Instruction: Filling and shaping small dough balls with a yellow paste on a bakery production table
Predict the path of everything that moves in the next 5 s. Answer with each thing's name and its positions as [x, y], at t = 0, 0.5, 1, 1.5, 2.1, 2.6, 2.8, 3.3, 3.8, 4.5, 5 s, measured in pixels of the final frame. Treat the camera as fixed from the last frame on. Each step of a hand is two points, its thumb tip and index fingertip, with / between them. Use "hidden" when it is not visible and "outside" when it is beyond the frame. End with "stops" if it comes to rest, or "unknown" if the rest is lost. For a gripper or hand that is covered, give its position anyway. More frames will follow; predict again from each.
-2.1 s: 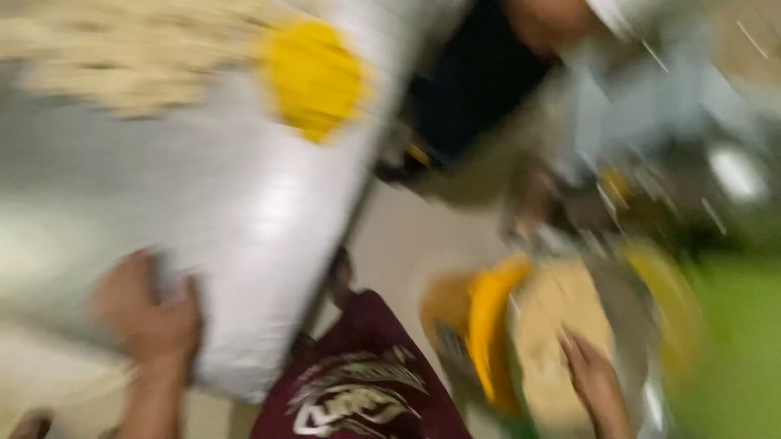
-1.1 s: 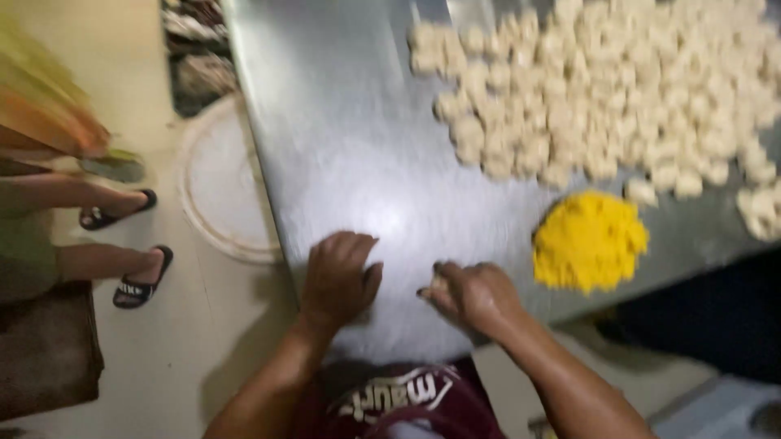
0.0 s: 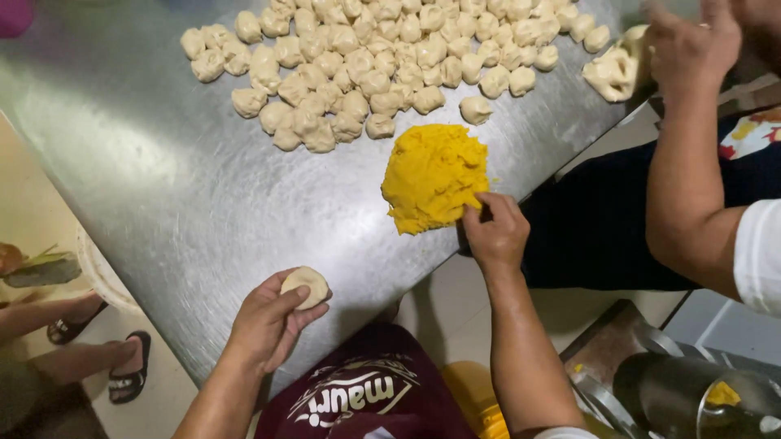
small dough ball: [305, 288] [327, 294] [308, 252] [339, 239] [328, 238] [338, 239] [338, 239] [341, 243] [347, 229] [337, 259] [323, 262]
left hand: [307, 290]/[309, 273] [325, 278]/[342, 264] [323, 284]/[305, 219] [336, 241]/[342, 234] [363, 307]/[344, 259] [330, 309]/[338, 269] [329, 312]/[333, 271] [331, 316]/[329, 274] [341, 266]/[343, 241] [329, 304]/[333, 272] [259, 269]/[256, 254]
right hand: [474, 204]/[478, 196] [334, 289]/[325, 267] [326, 284]/[317, 250] [354, 248]/[344, 212] [291, 184]/[289, 169] [336, 300]/[343, 274] [330, 291]/[333, 272] [356, 295]/[353, 281] [356, 256]/[353, 246] [333, 289]/[331, 281] [302, 344]/[308, 286]

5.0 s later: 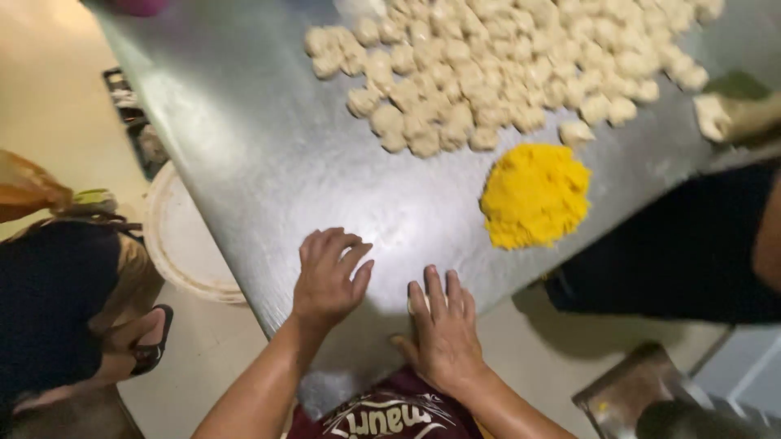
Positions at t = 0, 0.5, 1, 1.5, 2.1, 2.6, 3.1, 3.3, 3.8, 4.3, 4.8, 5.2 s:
small dough ball: [430, 263] [417, 264] outside hidden hidden hidden hidden hidden hidden hidden hidden hidden
small dough ball: hidden hidden hidden hidden [411, 276] [405, 283] [385, 277] [397, 278] [429, 270] [429, 278] [433, 256] [445, 263]
left hand: [370, 262]/[368, 247] [359, 248]/[358, 237] [368, 249]/[373, 237] [363, 247]/[361, 231] [359, 252]/[359, 236] [400, 284]/[390, 266] [382, 279]/[383, 264] [398, 285]/[393, 266] [426, 261]/[430, 248] [416, 279]/[429, 257] [435, 293]/[411, 228] [437, 269]/[436, 265]
right hand: [394, 341]/[412, 284] [426, 298]/[412, 242] outside [392, 182]/[380, 163] [402, 294]/[404, 267] [439, 227]/[432, 214] [573, 230]/[591, 207] [605, 224]/[600, 213] [451, 283]/[442, 239] [471, 260]/[452, 241] [444, 278]/[434, 250] [448, 274]/[449, 237]

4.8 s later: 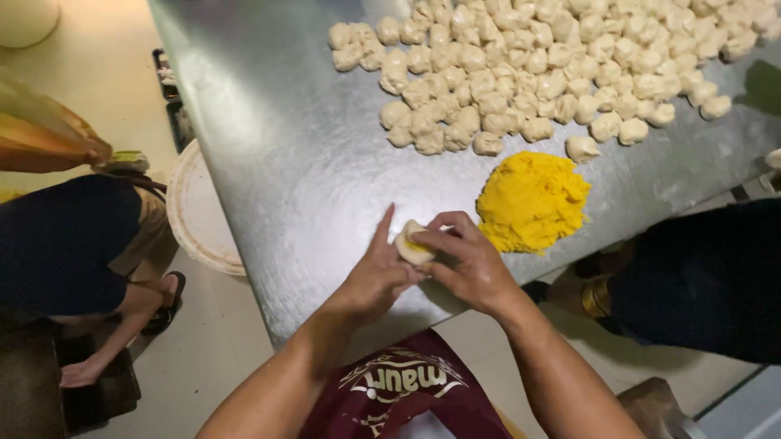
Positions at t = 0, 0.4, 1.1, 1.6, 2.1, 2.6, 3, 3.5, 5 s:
small dough ball: [415, 243] [429, 254] [418, 250] [423, 252] [428, 254] [422, 265] [423, 268] hidden hidden
left hand: [412, 277]/[399, 216] [421, 259]/[420, 255] [426, 322]/[432, 272] [403, 318]/[410, 280] [430, 240]/[434, 200] [413, 291]/[421, 256] [407, 320]/[415, 278] [343, 248]/[336, 225] [341, 238]/[337, 219]
right hand: [422, 265]/[414, 236] [431, 265]/[435, 229] [385, 199]/[393, 171] [422, 306]/[423, 286] [441, 244]/[449, 217] [433, 273]/[428, 258] [419, 291]/[415, 279] [367, 333]/[385, 285] [392, 204]/[386, 186]

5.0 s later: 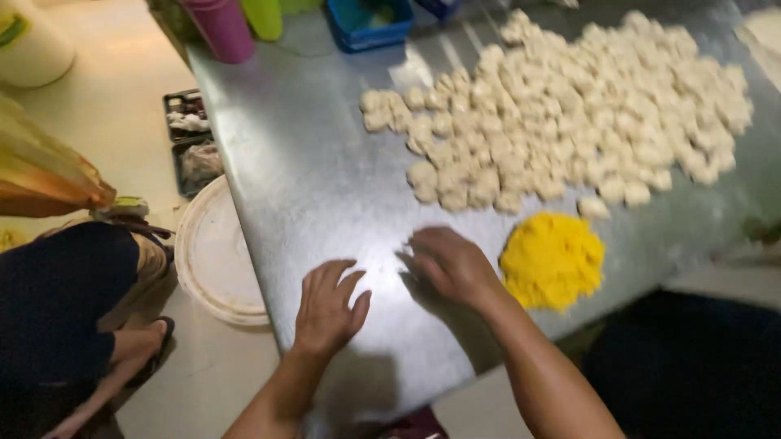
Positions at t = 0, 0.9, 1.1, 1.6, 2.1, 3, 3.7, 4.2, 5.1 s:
small dough ball: hidden [389, 312] [399, 312] [495, 332] [464, 310] [334, 288] [417, 317] [499, 290] [458, 291]
left hand: [365, 292]/[363, 272] [372, 309]/[391, 274] [381, 337]/[400, 298] [373, 237]/[363, 199] [462, 322]/[446, 284] [341, 283]/[333, 262] [414, 324]/[415, 304] [490, 278]/[487, 270] [455, 287]/[458, 282]
right hand: [420, 259]/[413, 240] [402, 327]/[397, 311] [399, 319]/[403, 299] [499, 326]/[496, 315] [489, 256]/[468, 239] [612, 287]/[619, 278] [601, 253]/[595, 245] [516, 291]/[500, 272] [464, 292]/[460, 280]

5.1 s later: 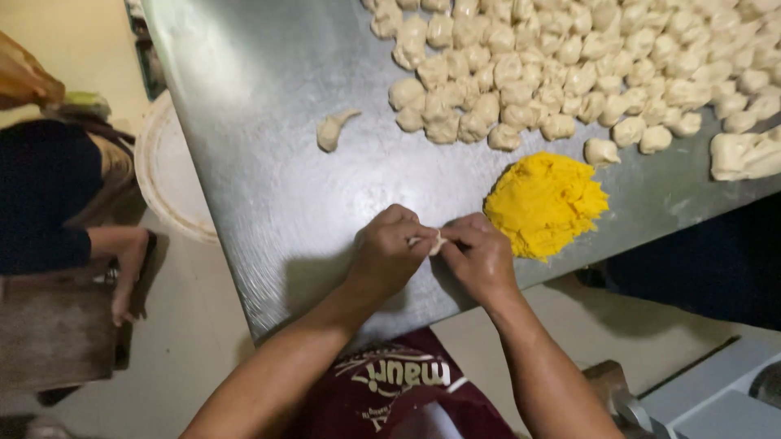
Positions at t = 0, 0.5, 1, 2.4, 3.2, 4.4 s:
small dough ball: [433, 241] [423, 228] [421, 228] [420, 236] [422, 248] hidden
left hand: [431, 237]/[434, 232] [428, 250]/[416, 227] [428, 276]/[428, 245] [391, 305]/[404, 267] [413, 249]/[424, 219] [326, 236]/[324, 221]
right hand: [440, 243]/[437, 230] [444, 234]/[443, 199] [449, 229]/[437, 216] [408, 288]/[411, 269] [434, 244]/[433, 228] [366, 245]/[399, 199]

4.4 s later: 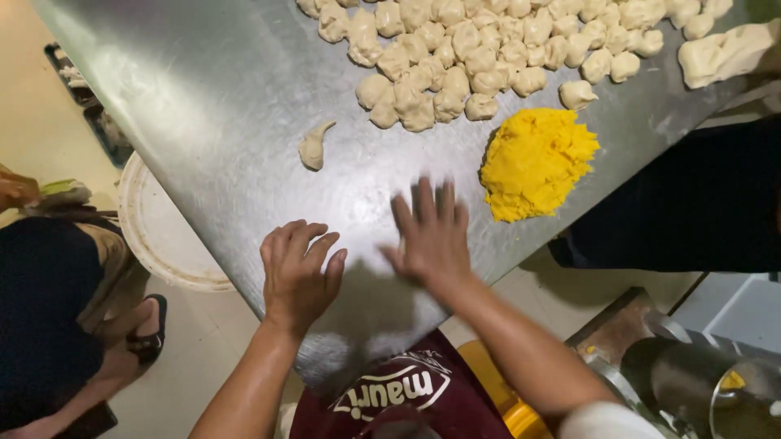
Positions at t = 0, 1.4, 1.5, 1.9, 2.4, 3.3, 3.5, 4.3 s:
torn dough piece: [314, 148] [314, 148] [310, 153] [411, 226] [412, 227] [414, 230] [408, 227] [496, 194]
left hand: [339, 250]/[333, 237] [313, 243]/[314, 232] [313, 244]/[316, 233] [325, 242]/[325, 232] [342, 233]/[338, 227] [416, 230]/[410, 219] [408, 228]/[401, 216] [503, 197]/[486, 181]
right hand: [379, 247]/[398, 193] [353, 209]/[355, 183] [310, 175]/[307, 125] [408, 229]/[410, 214] [360, 171]/[351, 142] [610, 147]/[612, 116] [607, 145]/[629, 112] [597, 180]/[576, 157]

